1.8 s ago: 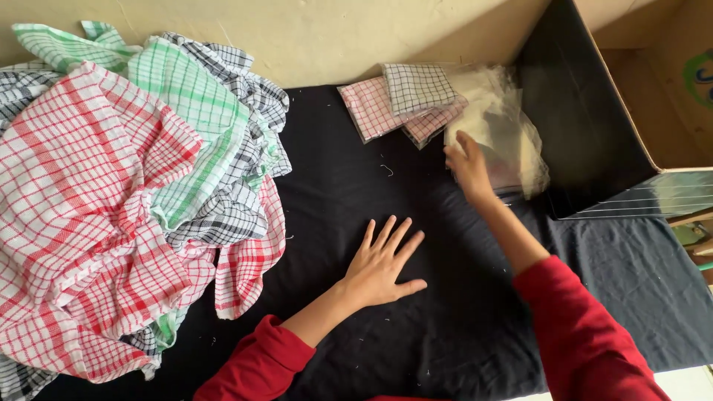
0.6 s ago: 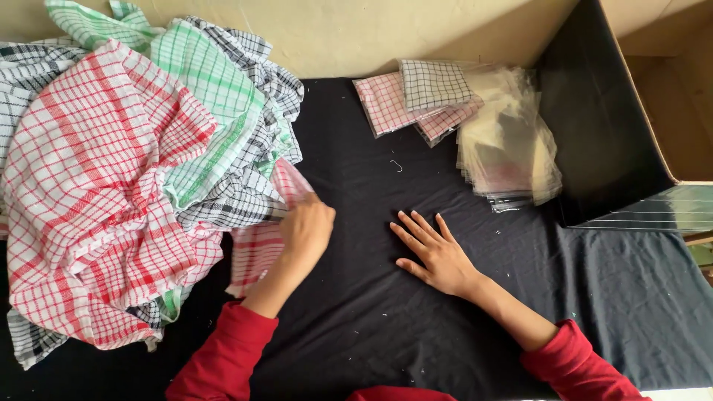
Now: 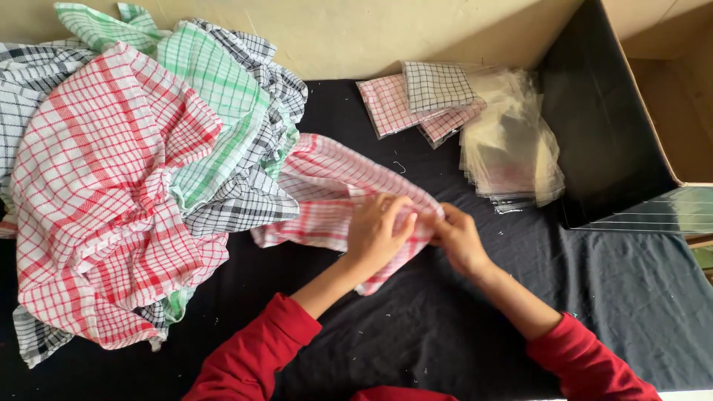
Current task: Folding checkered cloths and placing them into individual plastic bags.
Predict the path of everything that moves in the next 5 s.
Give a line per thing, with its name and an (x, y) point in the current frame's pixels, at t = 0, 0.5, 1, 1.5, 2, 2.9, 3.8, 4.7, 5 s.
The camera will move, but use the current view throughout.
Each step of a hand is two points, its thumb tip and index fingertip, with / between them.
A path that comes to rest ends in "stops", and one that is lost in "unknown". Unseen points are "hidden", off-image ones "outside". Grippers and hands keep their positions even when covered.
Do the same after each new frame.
red and white checkered cloth: (343, 205) (395, 192) (402, 201) (415, 204) (413, 173) (418, 175) (417, 255) (415, 245) (419, 244)
left hand: (413, 217)/(410, 204) (336, 181)/(335, 146) (416, 219)/(423, 206) (341, 181)/(327, 154) (306, 139)/(309, 119) (351, 230)/(349, 230) (368, 244)/(366, 258) (339, 132)/(324, 125) (332, 133)/(333, 103)
right hand: (426, 213)/(421, 212) (473, 199)/(481, 180) (410, 215)/(409, 197) (520, 158)/(516, 170) (522, 128)/(521, 121) (502, 271)/(495, 263) (503, 242)/(504, 232) (519, 127)/(520, 131) (504, 130)/(525, 106)

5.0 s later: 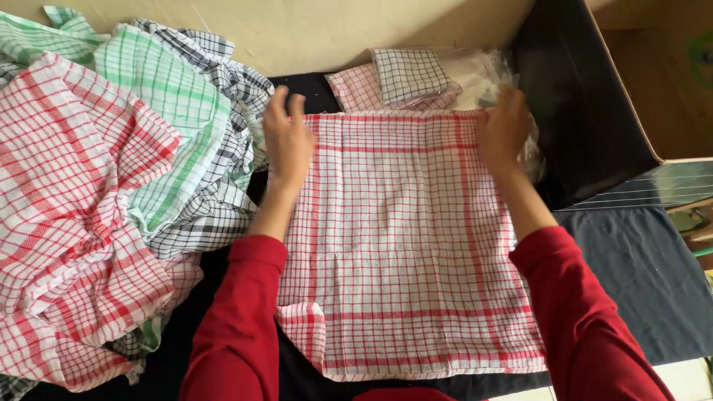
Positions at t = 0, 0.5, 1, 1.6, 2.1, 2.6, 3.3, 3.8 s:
red and white checkered cloth: (403, 239) (395, 236) (394, 241) (398, 246) (395, 242) (397, 244) (397, 215) (398, 192)
left hand: (303, 130)/(300, 98) (407, 200)/(388, 160) (397, 349)/(399, 282) (345, 186)/(331, 158) (427, 362)/(431, 298) (417, 360)/(414, 363) (362, 256)/(368, 236) (303, 178)/(306, 173)
right hand: (483, 113)/(502, 87) (393, 172)/(394, 140) (407, 272)/(387, 230) (451, 207)/(452, 179) (416, 268)/(399, 239) (435, 269)/(415, 251) (483, 262)/(466, 246) (492, 169)/(484, 164)

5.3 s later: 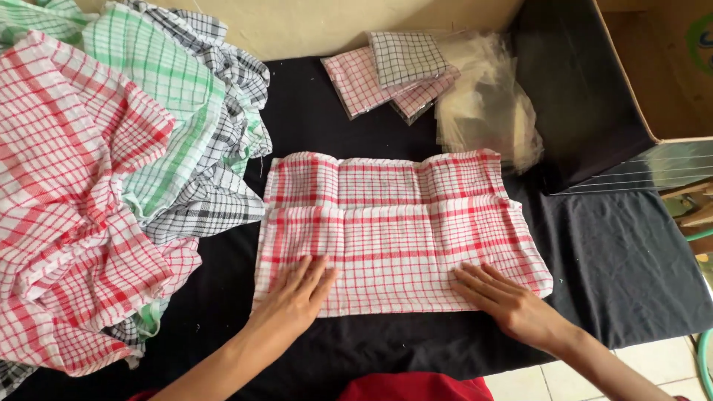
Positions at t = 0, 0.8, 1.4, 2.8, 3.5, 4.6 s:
red and white checkered cloth: (396, 236) (395, 238) (401, 228) (397, 226) (394, 227) (394, 221)
left hand: (290, 308)/(335, 271) (288, 211)/(284, 212) (304, 194)/(304, 178) (309, 189)/(306, 169) (325, 308)/(341, 262) (300, 170)/(290, 166)
right hand: (489, 300)/(454, 284) (494, 195)/(498, 189) (497, 151)/(502, 147) (483, 164)/(481, 146) (478, 260)/(475, 216) (494, 162)/(501, 155)

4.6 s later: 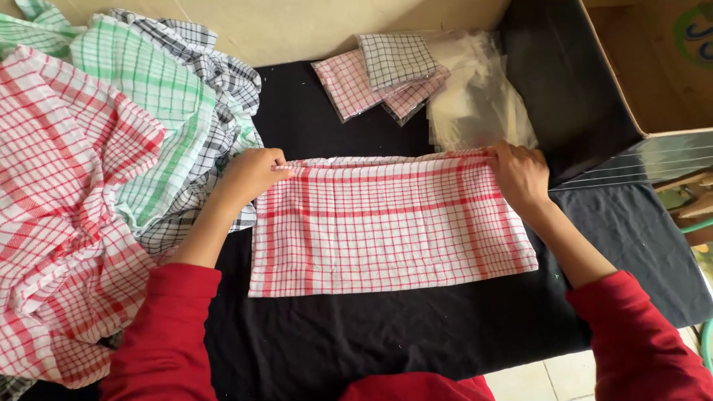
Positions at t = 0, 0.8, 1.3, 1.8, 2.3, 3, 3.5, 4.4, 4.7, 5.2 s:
red and white checkered cloth: (390, 223) (388, 229) (389, 238) (384, 245) (387, 246) (385, 240) (388, 237) (394, 242) stops
left hand: (292, 176)/(283, 173) (278, 193)/(297, 180) (265, 222)/(289, 208) (328, 242)/(325, 239) (342, 238)/(347, 211) (325, 219)/(314, 201) (380, 254)/(387, 247) (348, 263)/(374, 248) (272, 255)/(310, 215) (277, 244)/(245, 248)
right hand: (488, 161)/(494, 154) (501, 166)/(482, 154) (522, 193)/(507, 185) (480, 237)/(476, 227) (450, 222)/(446, 200) (441, 202)/(443, 181) (404, 258)/(398, 241) (462, 259)/(442, 237) (524, 240)/(494, 217) (506, 229)/(526, 222)

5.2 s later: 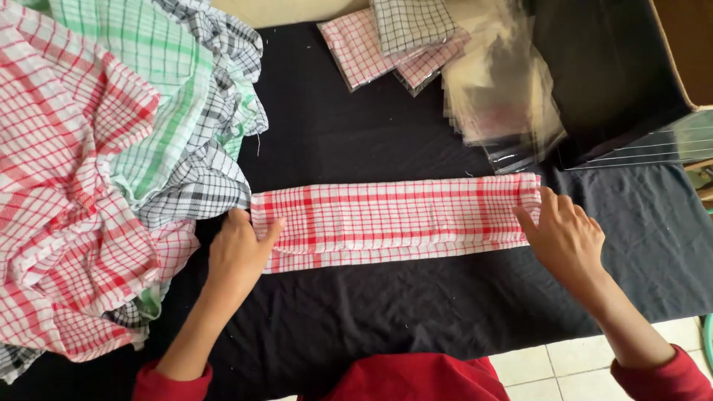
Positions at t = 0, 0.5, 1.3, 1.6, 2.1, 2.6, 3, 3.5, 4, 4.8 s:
red and white checkered cloth: (399, 223) (393, 221) (370, 228) (374, 229) (374, 230) (373, 231) (426, 224) (439, 220) stops
left hand: (281, 222)/(249, 225) (268, 226)/(276, 216) (337, 249)/(354, 235) (322, 256)/(335, 241) (267, 239)/(232, 228) (252, 246)/(246, 253) (402, 236)/(385, 190) (416, 221)/(436, 206) (422, 252)/(399, 192) (376, 215)/(357, 191)
right hand: (522, 211)/(545, 203) (518, 215)/(531, 214) (414, 244)/(393, 230) (446, 242)/(428, 221) (476, 228)/(475, 200) (459, 230)/(460, 190) (434, 221)/(419, 207) (469, 201)/(472, 182) (475, 200)/(494, 178) (460, 212)/(471, 175)

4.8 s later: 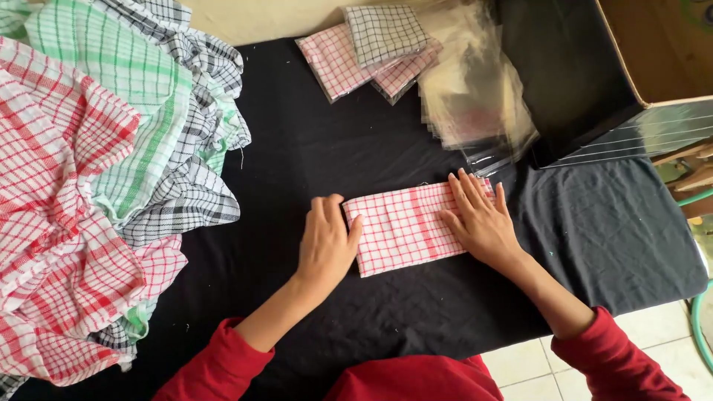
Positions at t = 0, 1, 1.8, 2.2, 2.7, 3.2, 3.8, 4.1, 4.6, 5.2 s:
red and white checkered cloth: (421, 226) (352, 242) (391, 230) stops
clear plastic bag: hidden hidden (482, 116) (482, 116) (480, 106) (447, 107) (337, 170) (334, 161) (313, 138) (394, 140)
left hand: (361, 220)/(341, 197) (313, 251)/(287, 185) (407, 261)/(379, 197) (391, 252)/(382, 200) (403, 267)/(396, 207) (397, 247)/(395, 205) (351, 206)/(353, 153) (352, 196)/(346, 167) (329, 178)/(314, 143) (340, 186)/(337, 171)
right hand: (442, 213)/(451, 177) (364, 262)/(364, 224) (420, 206)/(425, 184) (385, 233)/(386, 194) (475, 152)/(482, 144) (444, 154)/(445, 156) (405, 181)/(407, 156) (420, 168)/(405, 158) (397, 218)/(394, 189) (416, 152)/(410, 134)

